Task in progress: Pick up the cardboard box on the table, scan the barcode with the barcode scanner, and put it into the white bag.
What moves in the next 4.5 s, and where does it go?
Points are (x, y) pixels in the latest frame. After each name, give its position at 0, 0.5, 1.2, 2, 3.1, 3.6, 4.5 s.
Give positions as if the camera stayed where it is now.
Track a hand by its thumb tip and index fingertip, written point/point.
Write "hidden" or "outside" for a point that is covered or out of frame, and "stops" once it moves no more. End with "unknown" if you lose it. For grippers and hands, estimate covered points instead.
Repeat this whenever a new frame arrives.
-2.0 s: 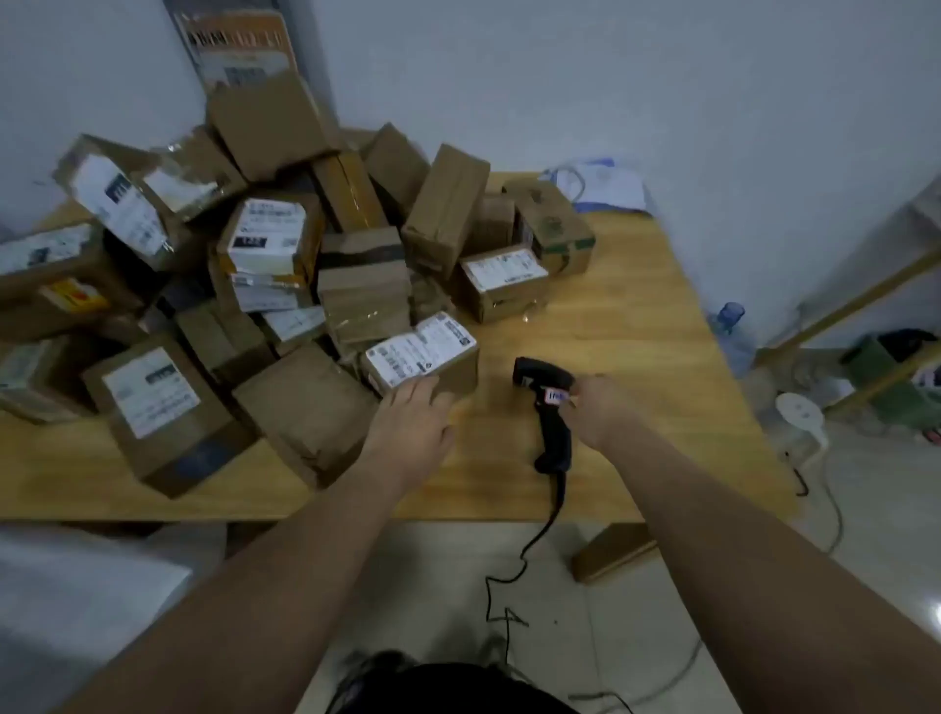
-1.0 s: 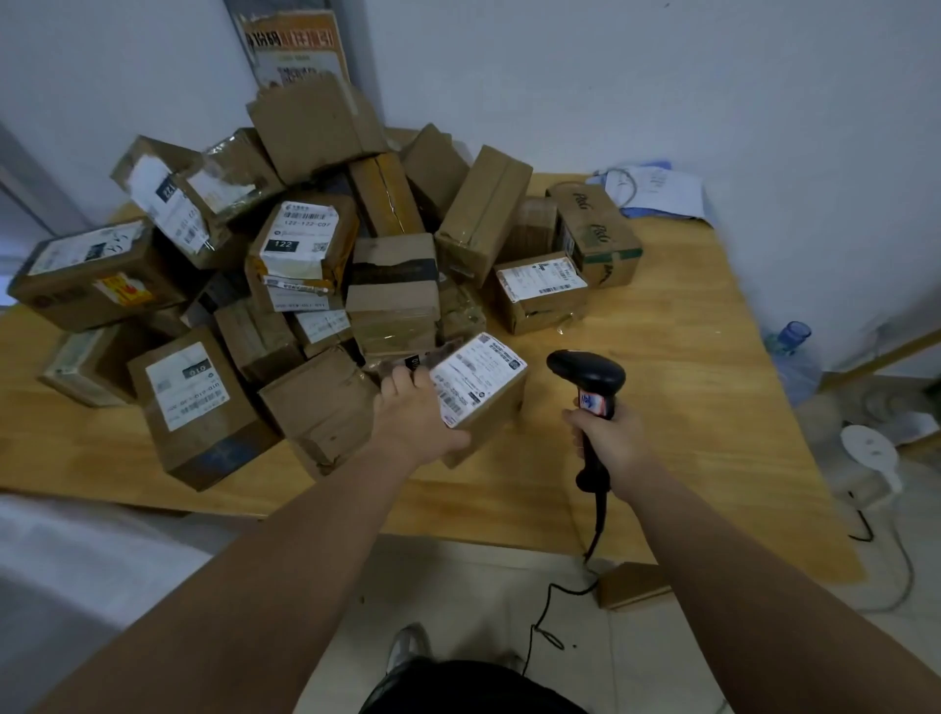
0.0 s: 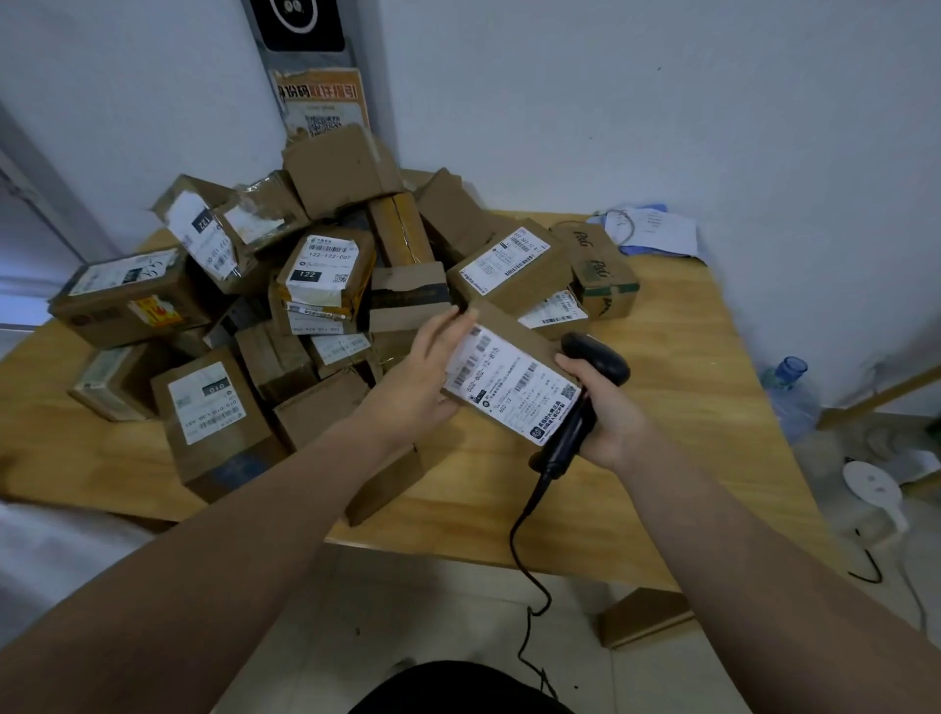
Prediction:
black barcode scanner: (581, 395) (564, 393) (605, 369) (634, 418) (485, 358) (141, 341) (105, 480)
cardboard box with full-face white label: (509, 378) (509, 313) (504, 338) (506, 387) (373, 291) (121, 303) (99, 404)
left hand: (467, 397)/(473, 304) (507, 355)/(468, 298) (503, 358)/(465, 340) (518, 411)/(462, 364) (387, 329)/(315, 277) (121, 340)/(84, 280) (101, 443)/(90, 379)
right hand: (545, 362)/(534, 375) (545, 345)/(518, 354) (571, 351)/(576, 362) (591, 405)/(599, 440) (460, 381)/(468, 406) (126, 344)/(125, 384) (111, 493)/(94, 532)

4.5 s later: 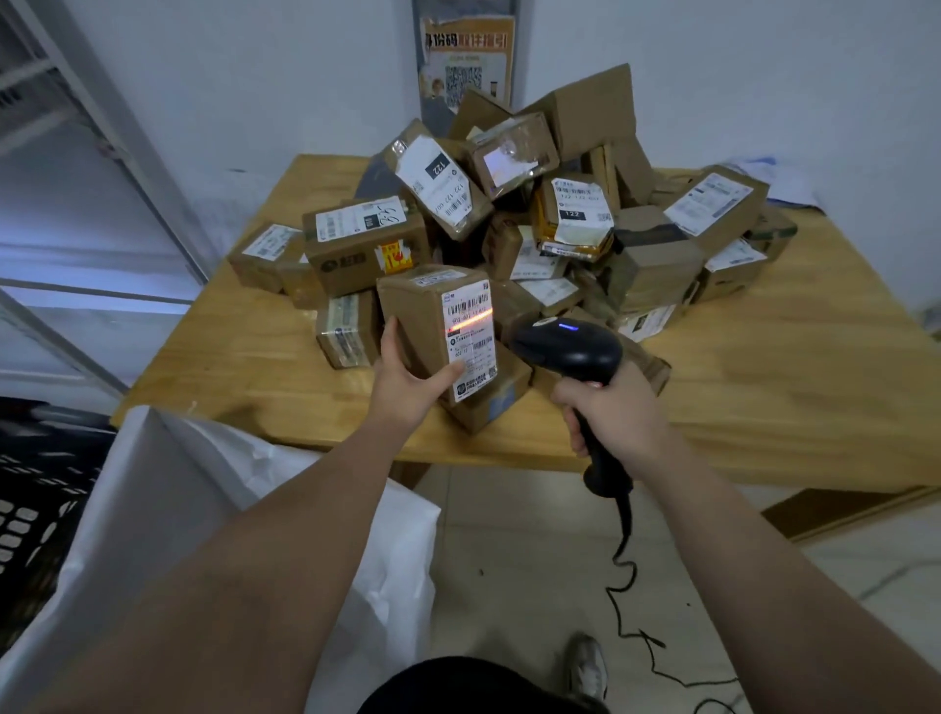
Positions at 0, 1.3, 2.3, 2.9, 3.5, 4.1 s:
black barcode scanner: (582, 375) (398, 523) (558, 364) (546, 345) (609, 262) (604, 235)
cardboard box with full-face white label: (438, 331) (291, 636) hidden hidden hidden (339, 625)
cardboard box with 010 label and blue tape: (493, 393) (493, 393) (456, 353) (456, 325) (501, 252) (485, 310)
left hand: (472, 361)/(401, 312) (285, 593)/(217, 598) (472, 364)/(456, 391) (462, 367)/(440, 380) (499, 270)/(459, 277) (488, 312)/(455, 289)
right hand: (556, 393)/(572, 421) (391, 559)/(407, 559) (544, 390)/(560, 399) (515, 367)/(525, 346) (560, 268)/(569, 252) (569, 242)/(570, 232)

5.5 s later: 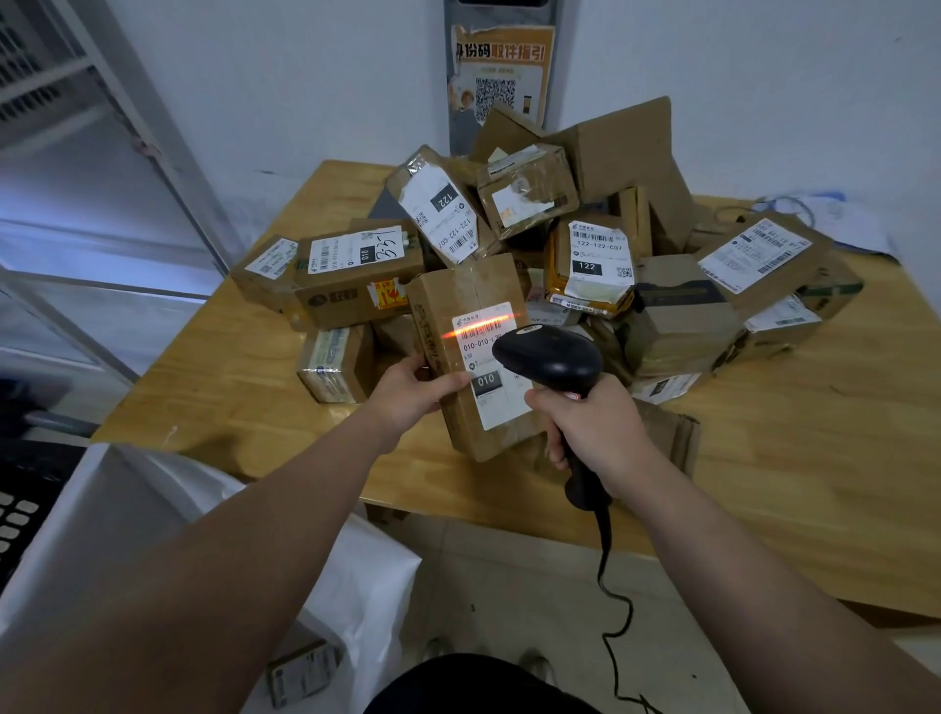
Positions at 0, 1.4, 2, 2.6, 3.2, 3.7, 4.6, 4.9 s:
black barcode scanner: (562, 386) (607, 422) (483, 444) (354, 583) (334, 559) (493, 479) (690, 451) (661, 429)
cardboard box with 010 label and blue tape: (482, 356) (478, 356) (387, 377) (269, 612) (296, 676) stops
worn cardboard box with 15H label: (654, 442) (654, 442) (654, 442) (654, 442) (654, 442) (654, 442) (700, 455) (649, 415)
left hand: (468, 373)/(452, 356) (477, 380)/(452, 363) (363, 426)/(330, 407) (224, 681)/(174, 646) (229, 638)/(215, 613) (360, 505)/(345, 468) (556, 427)/(524, 429) (551, 445)/(507, 342)
right hand: (531, 395)/(545, 422) (579, 441)/(592, 470) (451, 464)/(466, 493) (344, 625)/(352, 609) (322, 590)/(328, 584) (471, 504)/(478, 506) (654, 448)/(673, 432) (626, 424)/(635, 408)

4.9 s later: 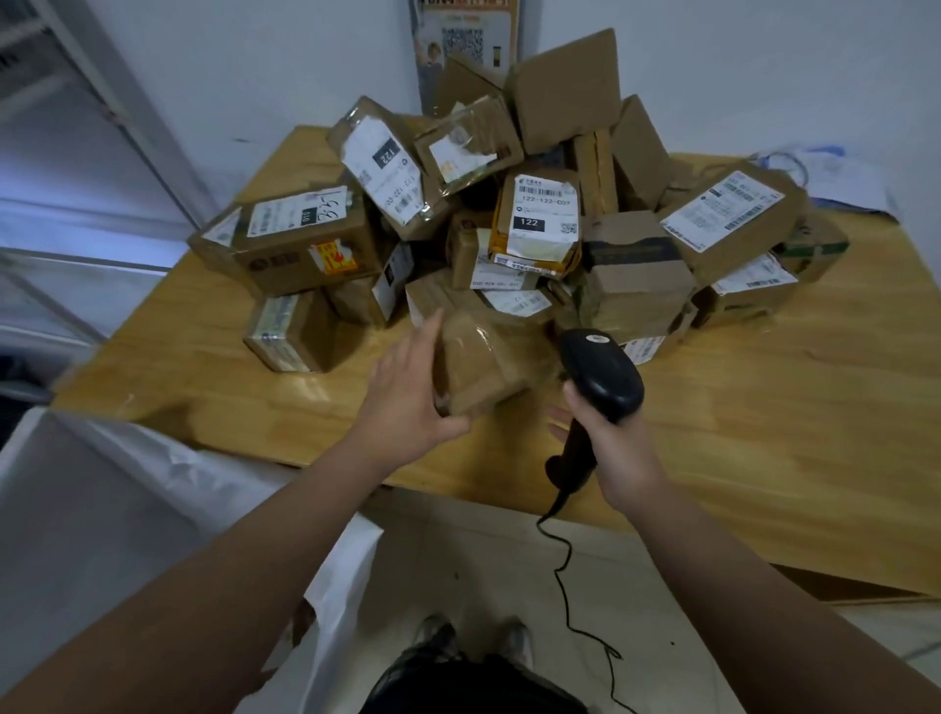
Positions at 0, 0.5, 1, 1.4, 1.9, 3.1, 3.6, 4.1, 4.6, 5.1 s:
black barcode scanner: (595, 392) (601, 446) (585, 386) (609, 368) (566, 352) (570, 374) (523, 383) (343, 542) (298, 580) (295, 564)
worn cardboard box with 15H label: (482, 358) (513, 422) (500, 483) (483, 342) (475, 339) (468, 347) (450, 341) (262, 470) (212, 605) (277, 613)
left hand: (481, 409)/(436, 302) (522, 432)/(541, 420) (513, 473)/(519, 403) (468, 333)/(434, 327) (456, 357)/(430, 331) (452, 362)/(431, 351) (426, 363)/(405, 351) (183, 552)/(136, 504) (163, 667)/(108, 636) (188, 608)/(171, 586)
right hand: (558, 386)/(571, 371) (556, 427)/(562, 426) (554, 443)/(550, 412) (557, 368)/(566, 350) (524, 355)/(545, 388) (538, 386)/(547, 404) (483, 398)/(493, 408) (317, 576)/(319, 568) (288, 616)/(284, 612) (289, 600)/(293, 597)

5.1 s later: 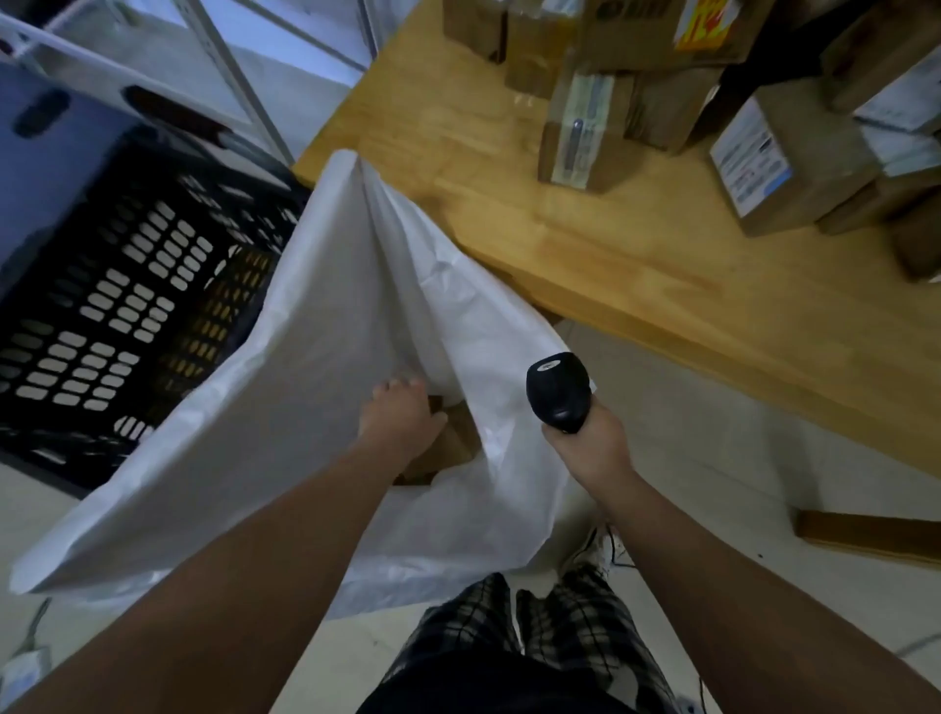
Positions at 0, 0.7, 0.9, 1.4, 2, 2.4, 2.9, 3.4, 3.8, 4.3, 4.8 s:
black barcode scanner: (560, 395) outside outside (919, 219) outside outside outside outside outside (878, 327) (583, 363)
small cardboard box with blue-marked label: (791, 155) (791, 155) (791, 165) (758, 190) (732, 232) (797, 179) (745, 174) (745, 167) (750, 175) (663, 273) (422, 393)
left hand: (442, 407)/(416, 384) (818, 189)/(781, 139) (871, 152)/(795, 87) (810, 233)/(777, 124) (763, 238)/(790, 155) (843, 170)/(812, 176) (796, 185)/(741, 169) (789, 179)/(751, 161) (804, 193)/(760, 176) (732, 305)/(666, 284) (440, 390)/(370, 369)
right hand: (549, 426)/(560, 424) outside outside (871, 242)/(898, 240) (887, 252)/(907, 241) (907, 207)/(932, 188) (897, 196)/(893, 226) (907, 190)/(908, 218) (935, 222)/(928, 248) (815, 348)/(847, 369) (561, 393)/(565, 381)

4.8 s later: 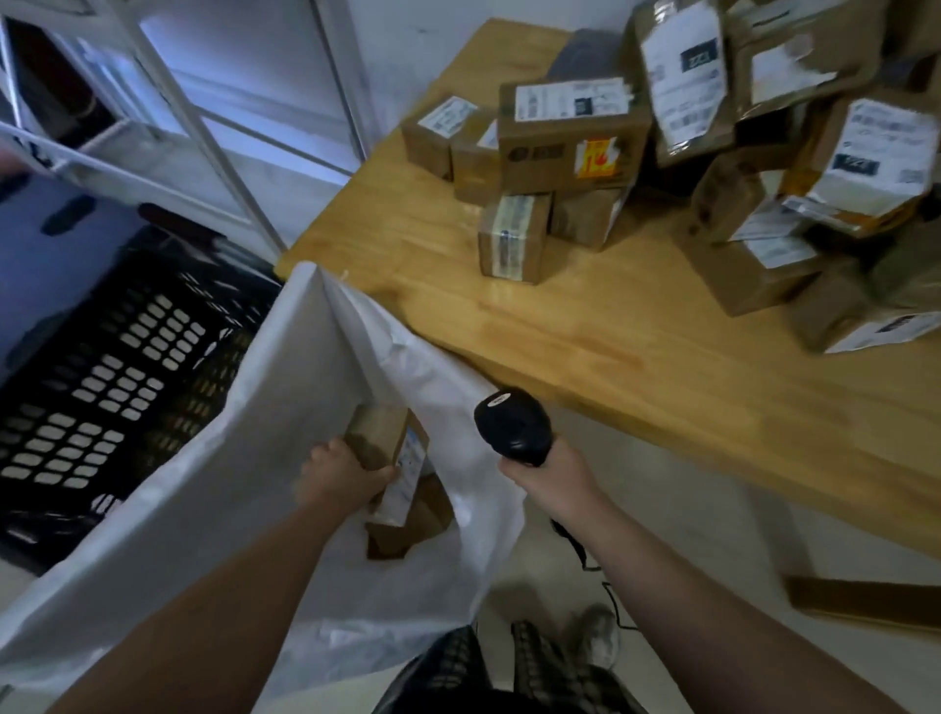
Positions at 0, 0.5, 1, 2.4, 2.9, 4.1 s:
black barcode scanner: (519, 433) (511, 418) (750, 348) outside outside outside
yellow-taped cardboard box with 122 label: (868, 159) (868, 159) (868, 159) (838, 233) (867, 244) (770, 175)
left hand: (396, 460)/(334, 441) (417, 415)/(401, 397) (625, 315)/(606, 287) (892, 197)/(826, 174) (920, 207)/(866, 187) (805, 126)/(761, 130)
right hand: (499, 461)/(504, 450) (492, 442)/(502, 437) (708, 371)/(715, 388) (939, 251)/(938, 240) outside (907, 239)/(920, 257)

